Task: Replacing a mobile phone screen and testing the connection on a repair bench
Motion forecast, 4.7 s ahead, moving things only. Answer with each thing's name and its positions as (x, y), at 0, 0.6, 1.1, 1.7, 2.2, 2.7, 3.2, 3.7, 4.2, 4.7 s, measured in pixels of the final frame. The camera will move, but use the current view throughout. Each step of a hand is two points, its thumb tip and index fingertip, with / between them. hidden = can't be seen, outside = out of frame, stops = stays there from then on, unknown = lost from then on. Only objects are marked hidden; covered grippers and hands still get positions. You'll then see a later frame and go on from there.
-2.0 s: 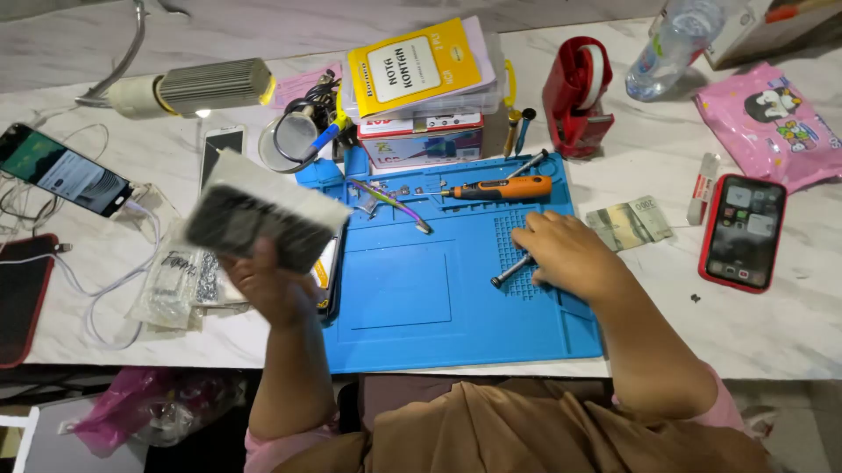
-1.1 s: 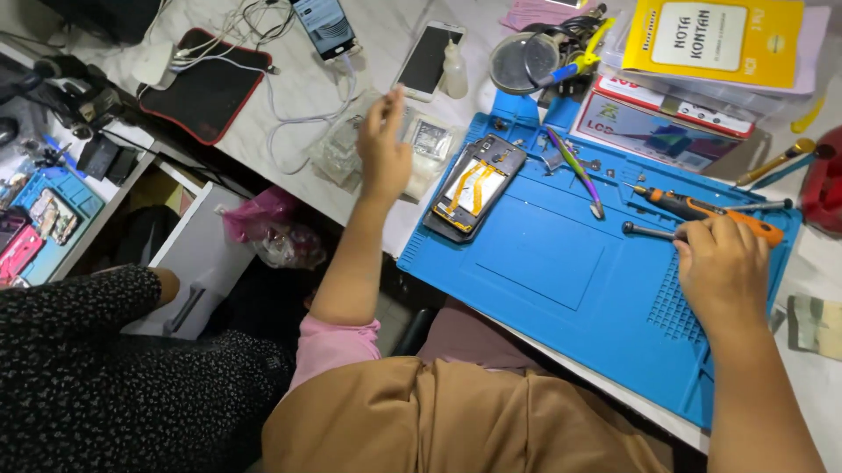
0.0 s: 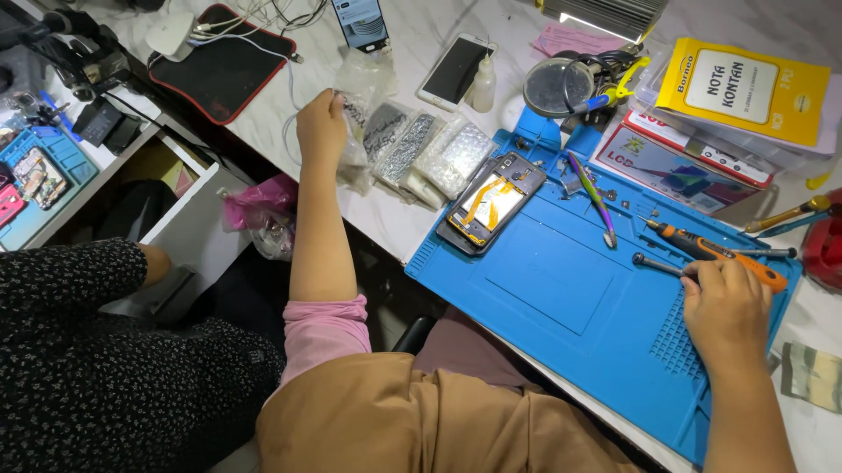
bubble wrap pouch with two handwritten lines: (392, 138) (381, 138) (347, 75) (659, 213) (649, 202) (653, 212) (649, 212) (651, 216) (641, 211) (623, 165)
black phone with white sticker: (395, 139) (380, 136) (345, 75) (642, 215) (625, 207) (632, 217) (625, 218) (629, 221) (625, 215) (645, 249)
small silver screwdriver: (662, 265) (664, 265) (667, 266) hidden hidden hidden (753, 275) stops
left hand: (336, 97)/(331, 118) (365, 116)/(355, 105) (338, 91)/(329, 78) (608, 165)/(695, 161) (591, 157)/(658, 160) (594, 176)/(662, 181) (591, 180)/(664, 183) (602, 180)/(665, 195) (597, 181)/(659, 183) (558, 140)/(600, 137)
right hand: (684, 285)/(690, 270) (686, 283)/(692, 267) (687, 284)/(693, 267) (668, 280)/(675, 270) (688, 282)/(700, 281) (679, 277)/(709, 286) (667, 280)/(669, 268) (657, 280)/(663, 279) (642, 275)/(651, 270) (701, 276)/(695, 274)

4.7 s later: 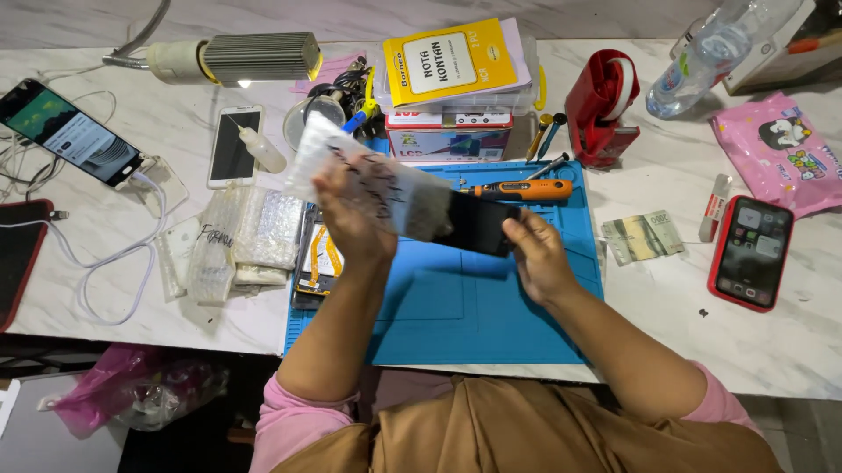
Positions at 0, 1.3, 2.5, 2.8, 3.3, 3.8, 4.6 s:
bubble wrap pouch with two handwritten lines: (368, 181) (450, 206) (432, 205) stops
black phone with white sticker: (467, 221) (599, 264) (504, 217) (505, 218) (505, 220) (510, 224) (529, 207)
left hand: (317, 183)/(345, 164) (472, 208)/(463, 164) (479, 237)/(483, 224) (480, 236)/(485, 222) (478, 239)/(483, 225) (482, 244)/(485, 230) (506, 224)/(513, 214)
right hand: (510, 222)/(505, 223) (538, 212)/(544, 236) (546, 234)/(507, 218) (547, 235)/(508, 220) (547, 235)/(503, 224) (565, 224)/(576, 219) (591, 199)/(592, 191)

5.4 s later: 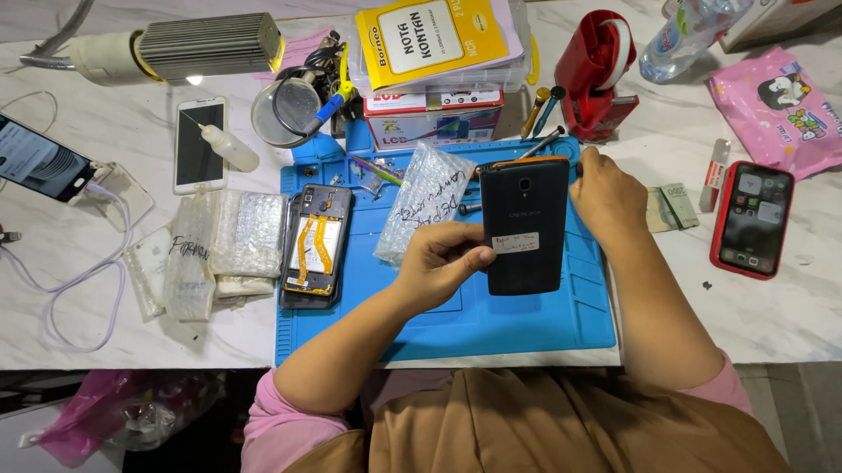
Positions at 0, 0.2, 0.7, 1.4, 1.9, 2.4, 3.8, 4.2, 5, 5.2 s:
black phone with white sticker: (524, 226) (526, 229) (528, 232) (531, 236) (534, 242) (536, 245) (535, 245) (535, 245) (524, 224) (526, 225)
left hand: (495, 249)/(500, 233) (494, 250)/(500, 234) (494, 252)/(500, 239) (498, 260)/(500, 246) (500, 265)/(504, 250) (500, 265)/(505, 252) (499, 267)/(503, 255) (499, 268)/(503, 255) (494, 242)/(501, 227) (496, 242)/(503, 226)

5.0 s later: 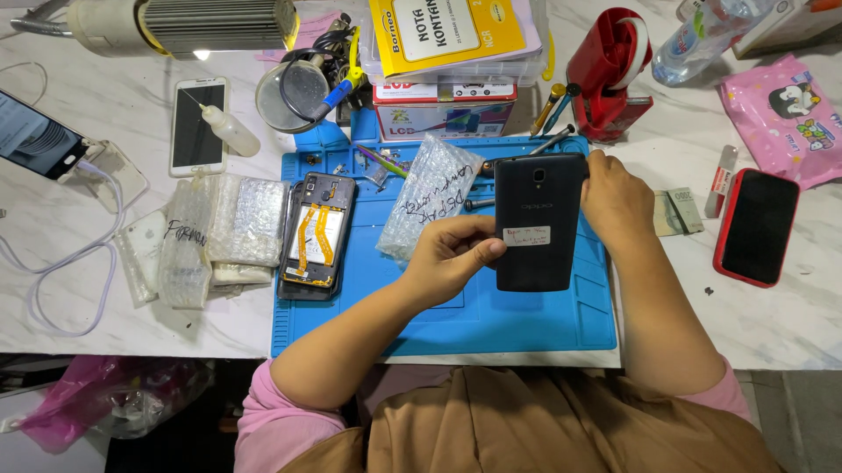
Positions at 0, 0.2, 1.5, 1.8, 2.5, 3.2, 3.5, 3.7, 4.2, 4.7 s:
bubble wrap pouch with two handwritten lines: (429, 194) (429, 194) (429, 194) (429, 194) (416, 212) (595, 192) (590, 206) (604, 206) stops
black phone with white sticker: (537, 223) (539, 224) (539, 224) (535, 222) (360, 148) (396, 162) (384, 159) (358, 153) (380, 162) (275, 151)
left hand: (506, 240)/(513, 225) (508, 241)/(515, 225) (508, 241)/(514, 222) (498, 235)/(506, 220) (315, 142)/(381, 127) (343, 142)/(425, 129) (333, 139)/(410, 126) (302, 137)/(372, 117) (336, 144)/(407, 132) (208, 148)/(284, 102)
right hand: (594, 184)/(594, 169) (595, 182)/(596, 174) (595, 180)/(595, 172) (593, 181)/(594, 173) (440, 237)/(421, 230) (596, 204)/(582, 211) (586, 228)/(562, 210) (523, 211)/(489, 192) (379, 300)/(351, 289) (434, 216)/(420, 199)

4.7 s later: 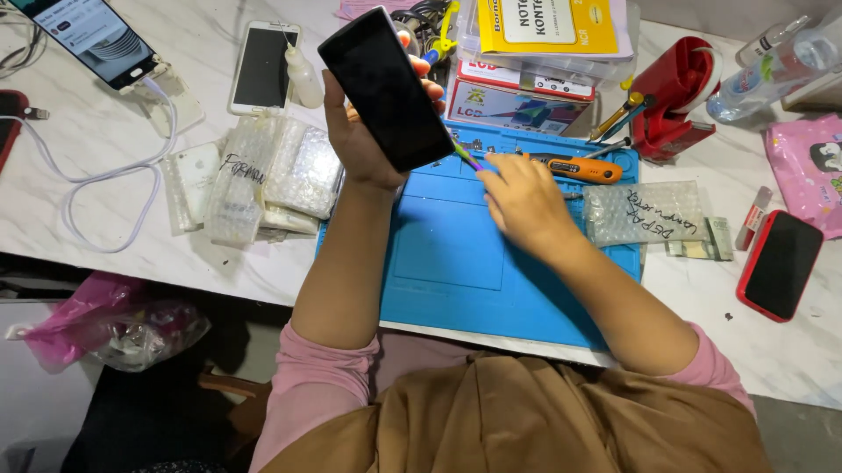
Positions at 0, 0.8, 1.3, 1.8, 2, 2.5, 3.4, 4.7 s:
black phone with white sticker: (385, 89) (390, 88) (405, 93) (448, 116) (462, 124) (477, 134) (536, 194) (558, 202)
orange and black rotary tool: (574, 168) (565, 163) (630, 136) (574, 153) stops
thin metal pry tool: hidden hidden hidden hidden hidden hidden (792, 132) (650, 247)
left hand: (327, 71)/(405, 44) (334, 72)/(403, 43) (353, 78)/(420, 50) (407, 87)/(474, 80) (423, 94)/(490, 90) (445, 99)/(507, 100) (541, 167)/(533, 148) (566, 194)/(565, 190)
right hand: (490, 194)/(480, 174) (591, 183)/(596, 151) (664, 154)/(676, 126) (629, 149)/(637, 133) (804, 182)/(819, 172) (665, 278)/(647, 256) (788, 154)/(794, 148) (585, 224)/(594, 219)

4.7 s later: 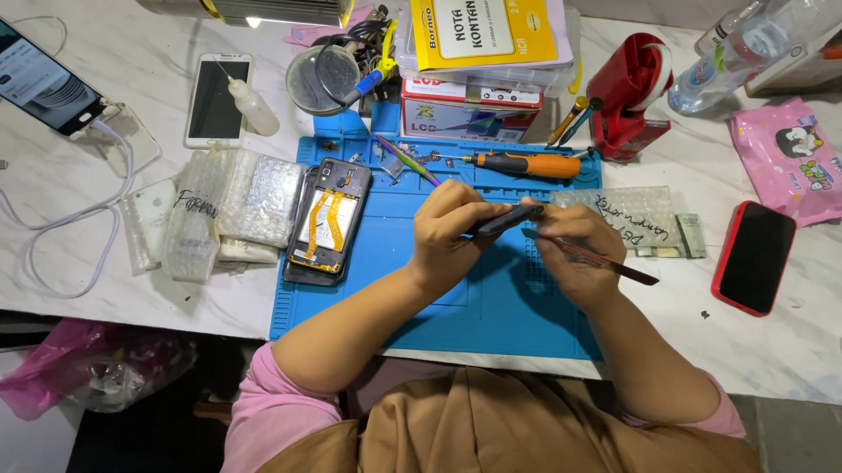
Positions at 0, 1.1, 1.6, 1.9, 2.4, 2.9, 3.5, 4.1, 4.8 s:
black phone with white sticker: (503, 221) (506, 206) (495, 224) (501, 226) (499, 223) (494, 220) (489, 217) (440, 236) (455, 261)
thin metal pry tool: (599, 260) (589, 243) (589, 249) (583, 255) (578, 258) (539, 256) (532, 287) (587, 282) (562, 313)
left hand: (508, 213)/(505, 209) (501, 211)/(505, 163) (505, 208)/(500, 211) (507, 209)/(502, 213) (504, 207)/(500, 211) (510, 217)/(486, 206) (509, 216)/(477, 205) (408, 170)/(443, 161) (431, 196)/(486, 179)
right hand: (533, 241)/(542, 234) (531, 225)/(535, 219) (530, 232)/(536, 229) (531, 233)/(536, 228) (531, 233)/(532, 228) (517, 238)/(520, 242) (505, 238)/(507, 242) (517, 255)/(518, 253) (502, 308)/(497, 293)

